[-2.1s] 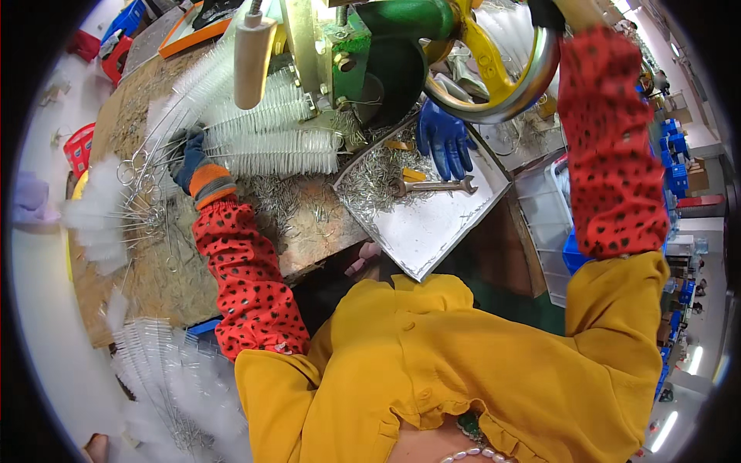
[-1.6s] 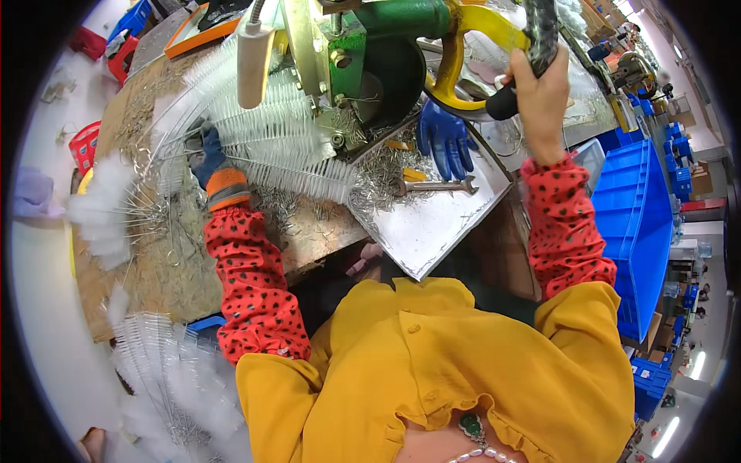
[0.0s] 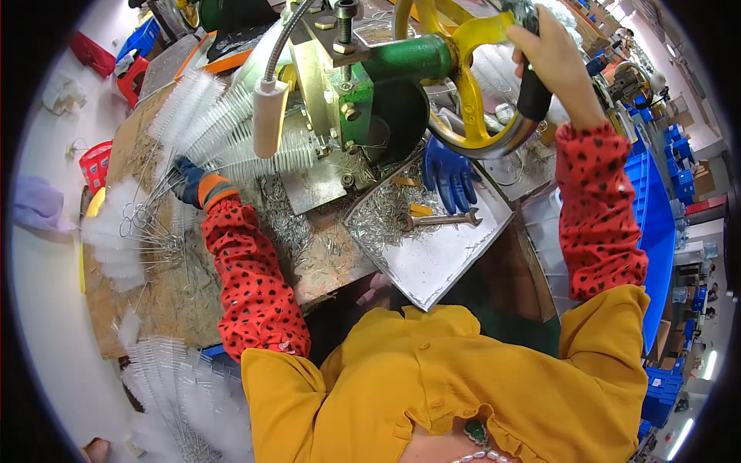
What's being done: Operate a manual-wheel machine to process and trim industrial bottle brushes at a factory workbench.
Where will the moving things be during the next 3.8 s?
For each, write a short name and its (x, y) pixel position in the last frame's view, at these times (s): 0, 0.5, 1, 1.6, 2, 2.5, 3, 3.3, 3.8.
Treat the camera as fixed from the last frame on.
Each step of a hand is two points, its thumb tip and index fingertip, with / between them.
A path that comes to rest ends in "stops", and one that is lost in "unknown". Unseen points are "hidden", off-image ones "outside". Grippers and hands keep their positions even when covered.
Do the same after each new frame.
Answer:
yellow-spoked metal handwheel: (477, 63) (472, 65) (497, 70) (448, 45) stops
bunch of white bottle brushes: (220, 134) (207, 140) (264, 129) (227, 162) (258, 143) (182, 171) (195, 186) (207, 177) (202, 198)
left hand: (237, 186)/(241, 177) (207, 169)/(208, 162) (233, 155)/(233, 153) (247, 193)/(235, 191) (278, 169)/(265, 167) (188, 137)/(140, 154) (166, 148)/(137, 145) (193, 142)/(176, 125) (147, 150)/(144, 153)
right hand: (509, 27)/(517, 29) outside (518, 96)/(535, 89) (186, 184)/(173, 179) (209, 204)/(219, 186) (131, 121)/(134, 119) (134, 134)/(136, 75) (99, 134)/(85, 118) (142, 152)/(132, 107)

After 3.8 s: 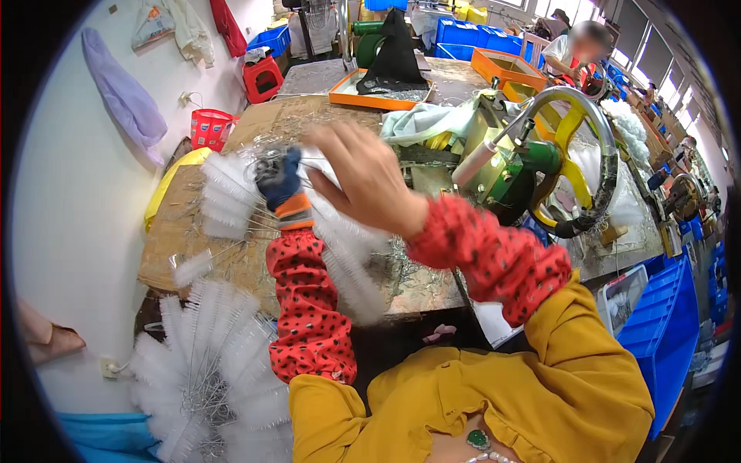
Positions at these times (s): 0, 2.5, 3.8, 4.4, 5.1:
bunch of white bottle brushes: (324, 214) outside stops
single white bottle brush: hidden (165, 451) (163, 442) outside hidden
left hand: (285, 152)/(281, 153) (253, 441)/(241, 436) (147, 430)/(148, 430) (116, 457)/(97, 448) (112, 438)/(87, 425)
right hand: (308, 178)/(309, 136) (362, 292)/(348, 289) (339, 319)/(328, 320) (350, 322)/(339, 322) (366, 326)/(359, 326)

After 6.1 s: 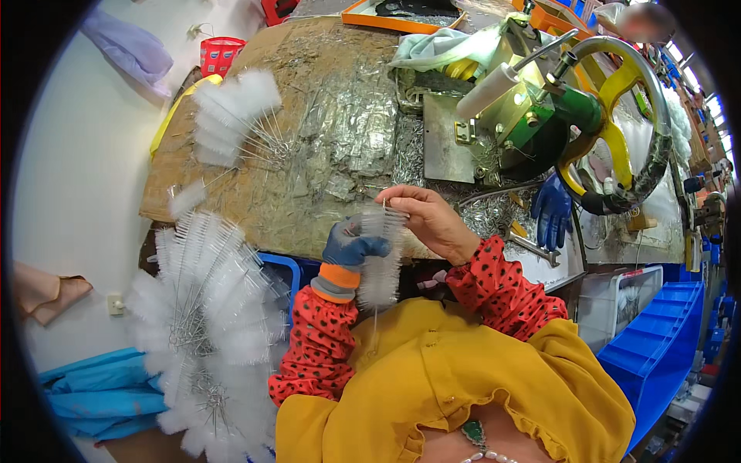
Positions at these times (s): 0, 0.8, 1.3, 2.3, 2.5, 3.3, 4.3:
bunch of white bottle brushes: (237, 118) (237, 118) (237, 118) (229, 90) (320, 59) (371, 187) (310, 162)
single white bottle brush: (380, 259) (381, 239) (147, 380) hidden hidden hidden hidden
single white bottle brush: (188, 199) (188, 199) (188, 199) (167, 247) hidden hidden hidden
left hand: (384, 243)/(386, 222) (395, 241)/(384, 215) (129, 383)/(124, 388) (196, 202)/(193, 191) (232, 177)/(234, 171) (361, 261)/(386, 199) (257, 122)/(248, 110)
right hand: (395, 199)/(382, 200) (396, 192)/(388, 202) (290, 158)/(301, 137) (267, 139)/(272, 131) (333, 138)/(338, 114) (372, 277)/(352, 261) (232, 169)/(227, 115)

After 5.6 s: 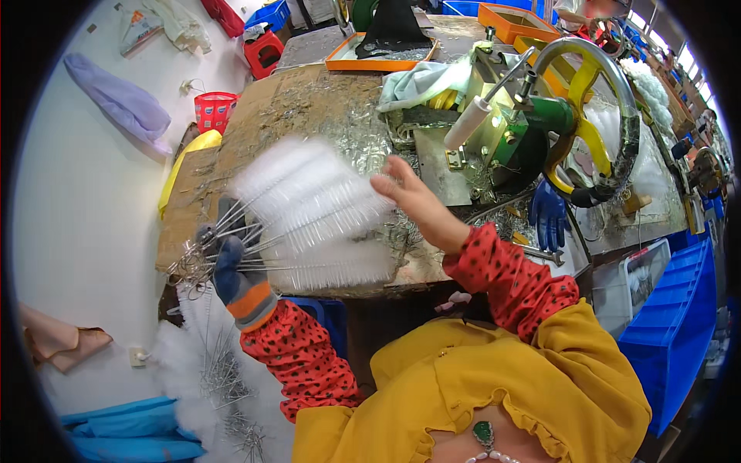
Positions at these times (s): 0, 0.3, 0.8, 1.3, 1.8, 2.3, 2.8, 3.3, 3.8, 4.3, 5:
yellow-spoked metal handwheel: (579, 122) (579, 122) (579, 122) (579, 122) (579, 122) (579, 122) (579, 122) (594, 132) (596, 132) stops
bunch of white bottle brushes: (295, 220) (329, 218) (317, 244) (364, 246) (371, 256) (367, 253) (364, 231) (364, 222) (368, 221) (377, 216) (381, 209)
left hand: (227, 243)/(210, 224) (247, 252)/(237, 226) (240, 262)/(239, 244) (284, 238)/(286, 227) (301, 230)/(312, 221) (283, 235)/(296, 221) (300, 189)/(310, 185) (314, 162)/(324, 162) (320, 163)/(329, 162) (330, 155)/(339, 156) (326, 157)/(337, 157)
right hand: (379, 176)/(387, 152) (400, 181)/(387, 184) (396, 186)/(387, 172) (426, 170)/(417, 160) (361, 268)/(345, 227) (456, 175)/(452, 160) (465, 204)/(463, 181) (610, 151)/(630, 144) (594, 60)/(600, 63) (596, 62)/(600, 57) (618, 102)/(628, 103)

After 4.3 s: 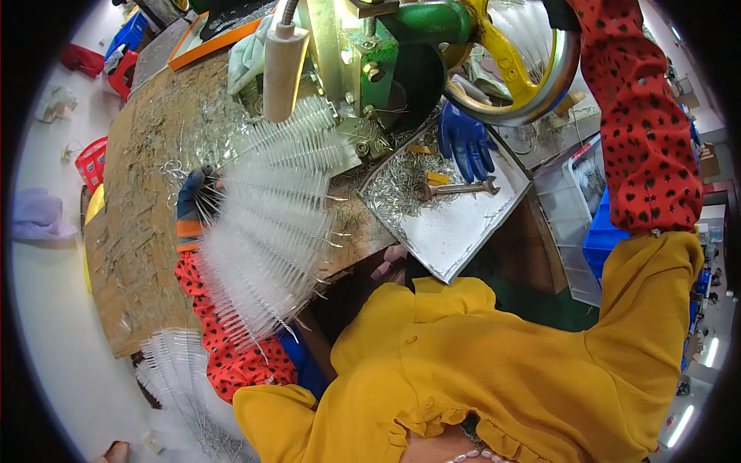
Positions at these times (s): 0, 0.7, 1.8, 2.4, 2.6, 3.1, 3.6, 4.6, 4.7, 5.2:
yellow-spoked metal handwheel: (506, 35) (506, 39) (490, 37) (510, 40) (506, 40) (509, 37) (498, 33) stops
bunch of white bottle brushes: (266, 211) (269, 199) (273, 190) (281, 177) (280, 190) (275, 188) (281, 192) (286, 201) (286, 201) (277, 189)
left hand: (192, 171)/(202, 166) (190, 174)/(202, 167) (189, 168)/(194, 158) (197, 143)/(203, 134) (203, 148)/(217, 141) (195, 170)/(203, 154) (198, 176)/(203, 156) (224, 169)/(231, 160) (224, 173)/(232, 166) (200, 178)/(213, 167)
right hand: outside outside (541, 6)/outside outside (528, 73)/(555, 67) (527, 87)/(557, 84) outside (530, 49)/(552, 41) (519, 64)/(546, 54) (538, 17)/(552, 16)

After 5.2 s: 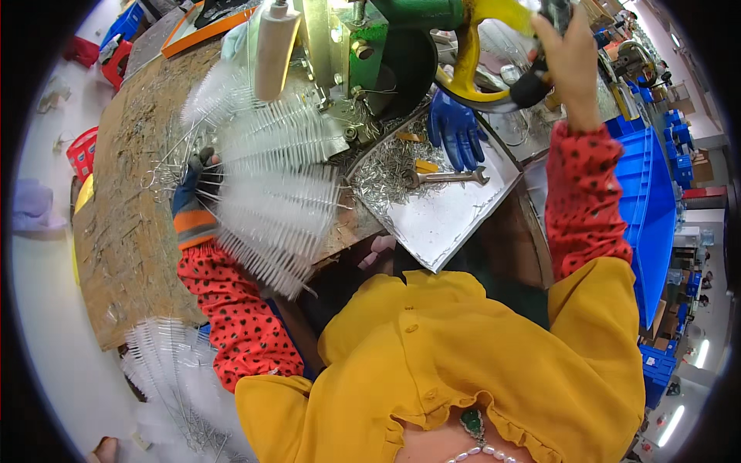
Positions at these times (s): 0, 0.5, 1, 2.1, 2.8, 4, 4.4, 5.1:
yellow-spoked metal handwheel: (492, 25) (501, 30) (513, 37) (508, 34) (510, 28) (496, 18) (504, 29) (505, 34)
bunch of white bottle brushes: (266, 176) (269, 168) (266, 160) (263, 159) (257, 139) (247, 154) (259, 137) (253, 137)
left hand: (189, 163)/(203, 152) (189, 152)/(204, 143) (189, 136)/(204, 130) (192, 136)/(203, 130) (186, 127)/(195, 121) (182, 148)/(178, 144) (191, 125)/(185, 121) (178, 139)/(183, 140)
right hand: (534, 12)/(547, 12) outside (525, 70)/(545, 66) (531, 65)/(552, 61) outside (533, 47)/(556, 41) outside (533, 39)/(550, 34)

